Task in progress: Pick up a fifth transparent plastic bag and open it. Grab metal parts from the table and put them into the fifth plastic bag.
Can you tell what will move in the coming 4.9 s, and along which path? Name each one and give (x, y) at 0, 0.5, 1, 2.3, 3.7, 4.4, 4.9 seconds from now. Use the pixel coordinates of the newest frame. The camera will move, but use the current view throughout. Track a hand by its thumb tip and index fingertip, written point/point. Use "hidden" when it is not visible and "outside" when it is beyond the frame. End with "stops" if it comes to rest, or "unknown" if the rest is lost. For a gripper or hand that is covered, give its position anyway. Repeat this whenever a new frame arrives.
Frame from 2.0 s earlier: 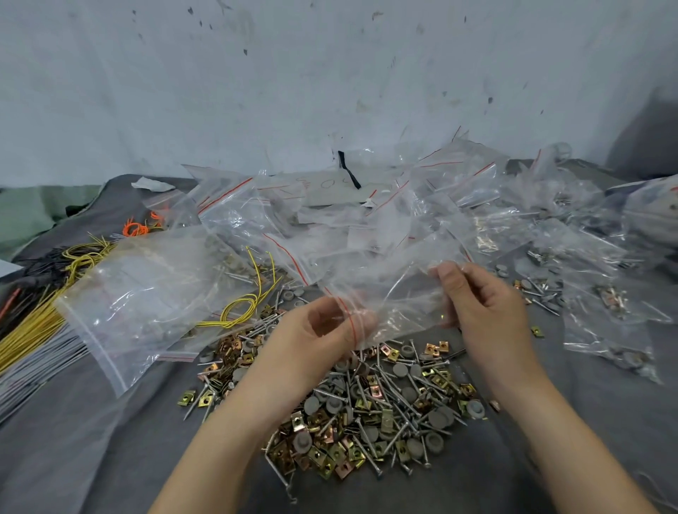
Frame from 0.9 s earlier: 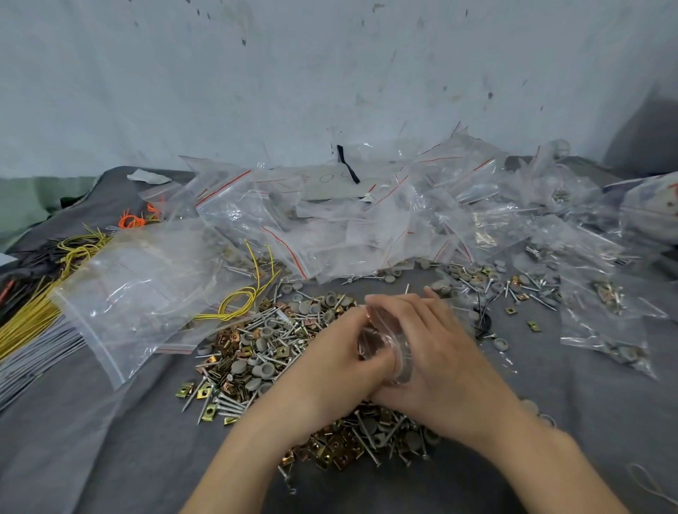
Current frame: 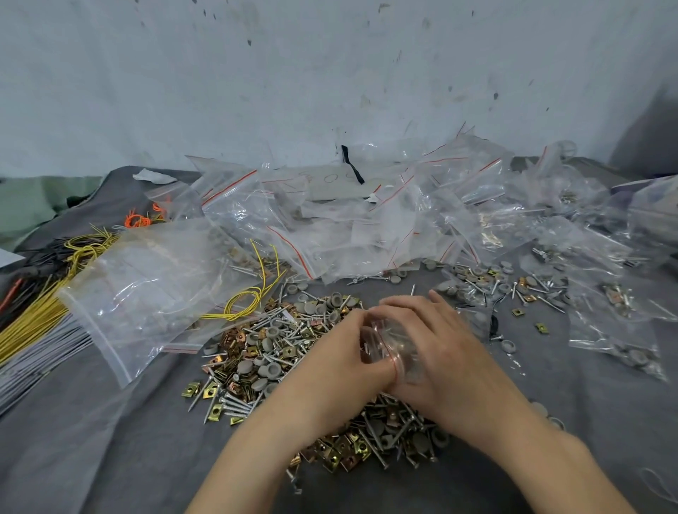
transparent zip bag with red stripe: (397, 344) (425, 326) (442, 302) (402, 328) (407, 322) (406, 322) (410, 316)
left hand: (401, 354)/(395, 319) (340, 297)/(329, 284) (359, 307)/(353, 298) (315, 300)/(326, 284) (304, 323)/(306, 319) (345, 303)/(340, 300) (357, 279)/(366, 259)
right hand: (375, 378)/(367, 314) (389, 343)/(397, 284) (407, 312)/(421, 260) (370, 350)/(380, 279) (383, 339)/(390, 277) (379, 342)/(390, 271) (385, 338)/(395, 267)

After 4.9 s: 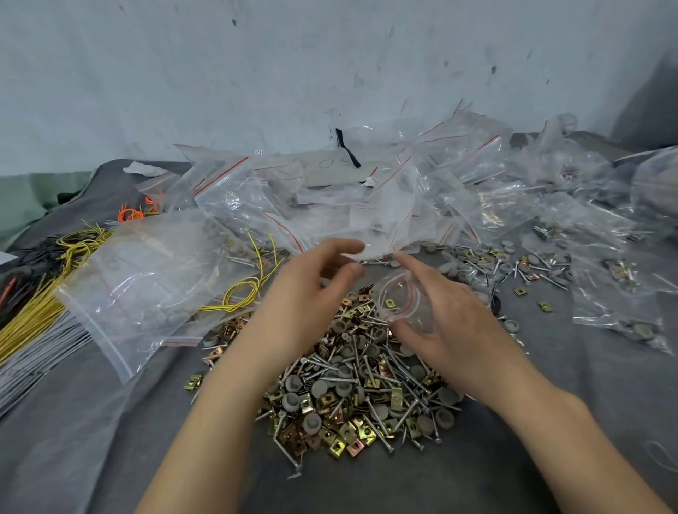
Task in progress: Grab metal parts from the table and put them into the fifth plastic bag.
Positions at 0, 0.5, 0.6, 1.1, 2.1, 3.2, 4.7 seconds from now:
transparent zip bag with red stripe: (411, 300) (409, 299) (410, 298) (409, 300) (405, 296) (406, 295) (475, 268)
left hand: (356, 264)/(364, 244) (318, 308)/(330, 298) (310, 312)/(325, 300) (303, 303)/(314, 295) (355, 260)/(371, 241) (356, 283)/(349, 286) (375, 329)/(366, 313)
right hand: (386, 323)/(394, 251) (388, 322)/(394, 249) (388, 322)/(396, 249) (388, 321)/(395, 249) (385, 318)/(397, 245) (389, 318)/(399, 245) (455, 249)/(486, 199)

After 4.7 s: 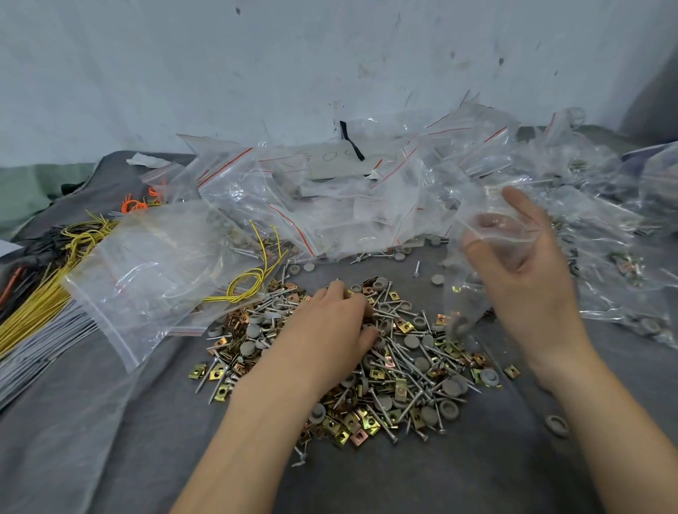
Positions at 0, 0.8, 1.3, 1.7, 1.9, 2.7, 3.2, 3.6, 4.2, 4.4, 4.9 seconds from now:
transparent zip bag with red stripe: (482, 260) (420, 267) (397, 275) (398, 277) (397, 279) (407, 271) (412, 271) (413, 271) (421, 268) stops
left hand: (379, 321)/(371, 305) (367, 314)/(366, 309) (353, 305)/(355, 297) (340, 264)/(348, 256) (359, 265)/(374, 255) (366, 295)/(362, 269) (378, 319)/(375, 309) (372, 306)/(358, 327) (359, 305)/(364, 307) (376, 305)/(380, 296) (387, 305)/(377, 305)
right hand: (462, 240)/(494, 190) (403, 284)/(420, 215) (377, 299)/(395, 225) (374, 300)/(395, 227) (376, 300)/(392, 228) (390, 290)/(406, 221) (395, 289)/(410, 220) (396, 289)/(412, 220) (405, 285)/(421, 217) stops

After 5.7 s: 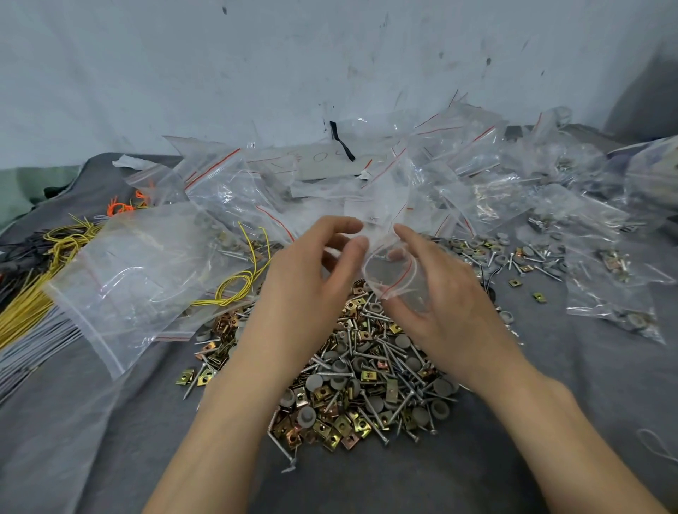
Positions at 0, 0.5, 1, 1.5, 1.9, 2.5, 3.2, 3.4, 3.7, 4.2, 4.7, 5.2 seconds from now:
transparent zip bag with red stripe: (397, 276) (418, 254) (415, 260) (417, 256) (416, 256) (413, 260) (405, 265) (402, 273) (402, 275) (450, 270) (462, 270) (484, 273)
left hand: (364, 240)/(365, 229) (387, 317)/(388, 307) (404, 337)/(408, 311) (409, 335)/(403, 314) (401, 315)/(404, 313) (351, 265)/(372, 259) (372, 243)/(369, 241) (388, 257)/(391, 249) (388, 260)/(390, 239) (349, 294)/(339, 279) (394, 373)/(369, 308) (358, 336)/(356, 310)
right hand: (381, 292)/(396, 227) (404, 276)/(418, 213) (402, 278)/(413, 215) (407, 278)/(417, 214) (405, 276)/(417, 213) (398, 277)/(413, 216) (391, 284)/(403, 221) (385, 291)/(396, 226) (383, 292)/(392, 226) (448, 219)/(439, 220) (494, 202)/(467, 198) (515, 205)/(491, 198)

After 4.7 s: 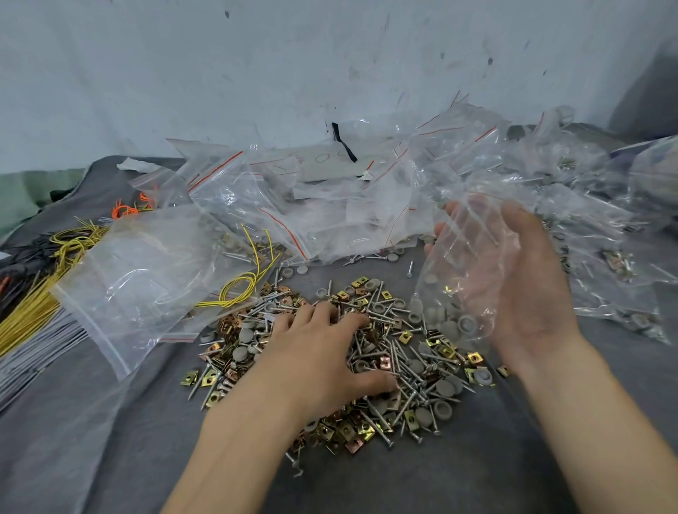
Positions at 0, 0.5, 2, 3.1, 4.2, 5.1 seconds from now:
transparent zip bag with red stripe: (464, 270) (486, 274) (475, 266) (389, 282) (410, 266) (413, 266)
silver screw: hidden hidden (337, 296) (361, 265) hidden hidden
left hand: (396, 374)/(371, 309) (360, 337)/(359, 311) (340, 301)/(340, 296) (349, 270)/(365, 260) (355, 311)/(361, 309) (327, 260)/(339, 256)
right hand: (495, 203)/(468, 198) (516, 206)/(493, 199) (479, 215)/(454, 209) (372, 307)/(377, 238) (394, 287)/(400, 228) (401, 288)/(403, 232)

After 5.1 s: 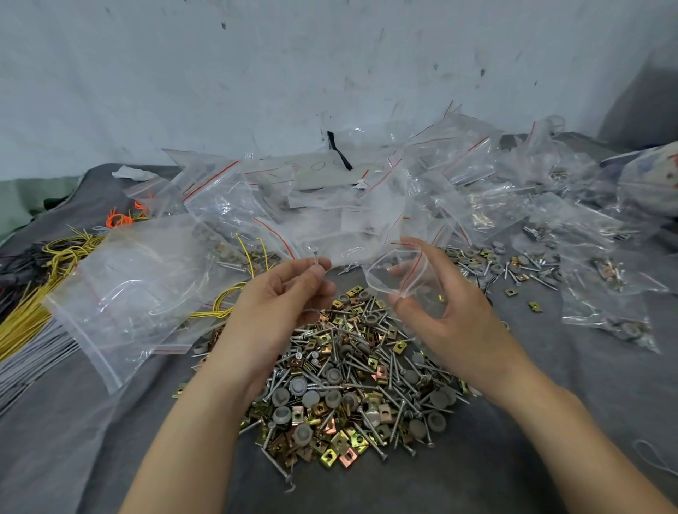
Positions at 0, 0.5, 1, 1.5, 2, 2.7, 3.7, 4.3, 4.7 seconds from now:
transparent zip bag with red stripe: (406, 278) (394, 282) (408, 285) (427, 285) (430, 286) (414, 282) (427, 285) stops
silver screw: (317, 261) (365, 266) hidden hidden hidden hidden hidden hidden hidden
silver screw: hidden hidden hidden (345, 332) (340, 279) (327, 292) hidden hidden hidden
silver screw: hidden hidden hidden hidden hidden hidden hidden (350, 283) (320, 259)
left hand: (320, 271)/(333, 267) (343, 265)/(364, 256) (335, 280)/(345, 264) (342, 327)/(339, 326) (318, 282)/(332, 276) (328, 264)/(339, 254) (357, 337)/(358, 321) (344, 285)/(350, 288) (317, 263)/(337, 265)
right hand: (394, 299)/(395, 244) (387, 306)/(391, 247) (393, 308)/(399, 242) (406, 294)/(418, 228) (414, 292)/(424, 229) (399, 302)/(408, 236) (408, 290)/(421, 226) stops

